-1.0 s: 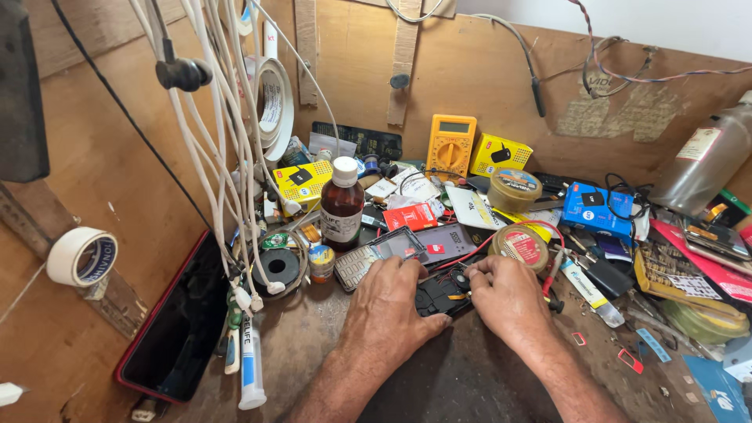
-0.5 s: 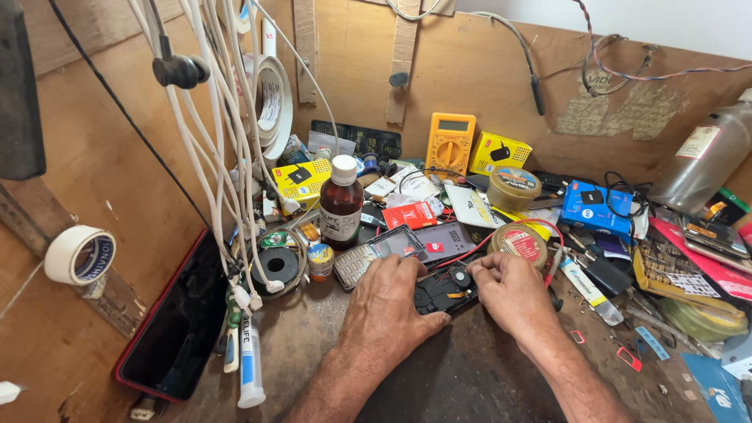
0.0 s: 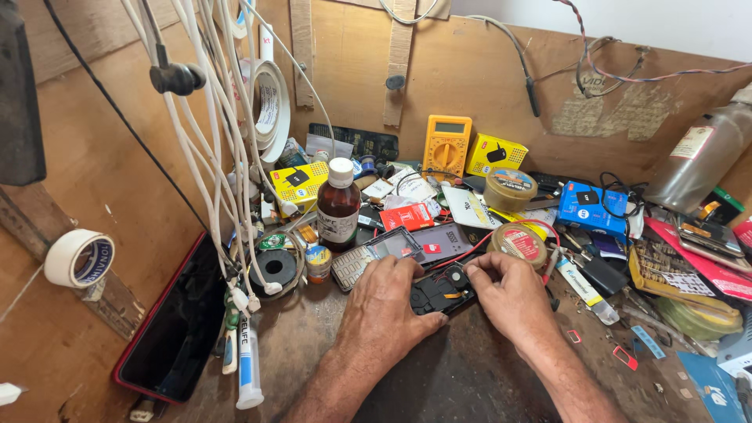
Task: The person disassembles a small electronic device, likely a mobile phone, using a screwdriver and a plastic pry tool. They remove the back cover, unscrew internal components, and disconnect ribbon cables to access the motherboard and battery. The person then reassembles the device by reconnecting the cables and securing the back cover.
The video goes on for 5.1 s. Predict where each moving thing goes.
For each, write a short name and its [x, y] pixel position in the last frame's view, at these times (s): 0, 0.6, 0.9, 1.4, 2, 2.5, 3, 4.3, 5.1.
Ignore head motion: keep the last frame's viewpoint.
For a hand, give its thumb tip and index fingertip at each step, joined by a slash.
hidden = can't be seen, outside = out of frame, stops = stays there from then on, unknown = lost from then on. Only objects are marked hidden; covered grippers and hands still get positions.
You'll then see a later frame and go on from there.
small round phone speaker with wires: [456, 277] [457, 270] [463, 267] [471, 263] [474, 261] [472, 259] stops
left hand: [440, 324]/[416, 274] [439, 322]/[417, 273] [440, 324]/[419, 272] [441, 323]/[417, 272] [442, 323]/[417, 274] [442, 272]/[426, 260] [451, 279]/[442, 274] [444, 271]/[441, 267] [442, 276]/[438, 274]
right hand: [471, 269]/[474, 271] [466, 275]/[472, 265] [471, 271]/[477, 263] [481, 266]/[485, 257] [487, 261]/[491, 254] [484, 261]/[489, 255] [483, 259]/[487, 252] stops

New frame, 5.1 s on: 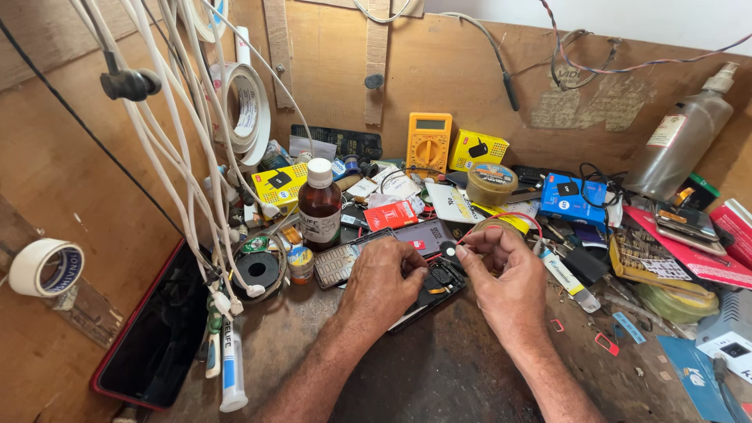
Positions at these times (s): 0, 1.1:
left hand: [423, 272]/[419, 270] [423, 262]/[423, 233]

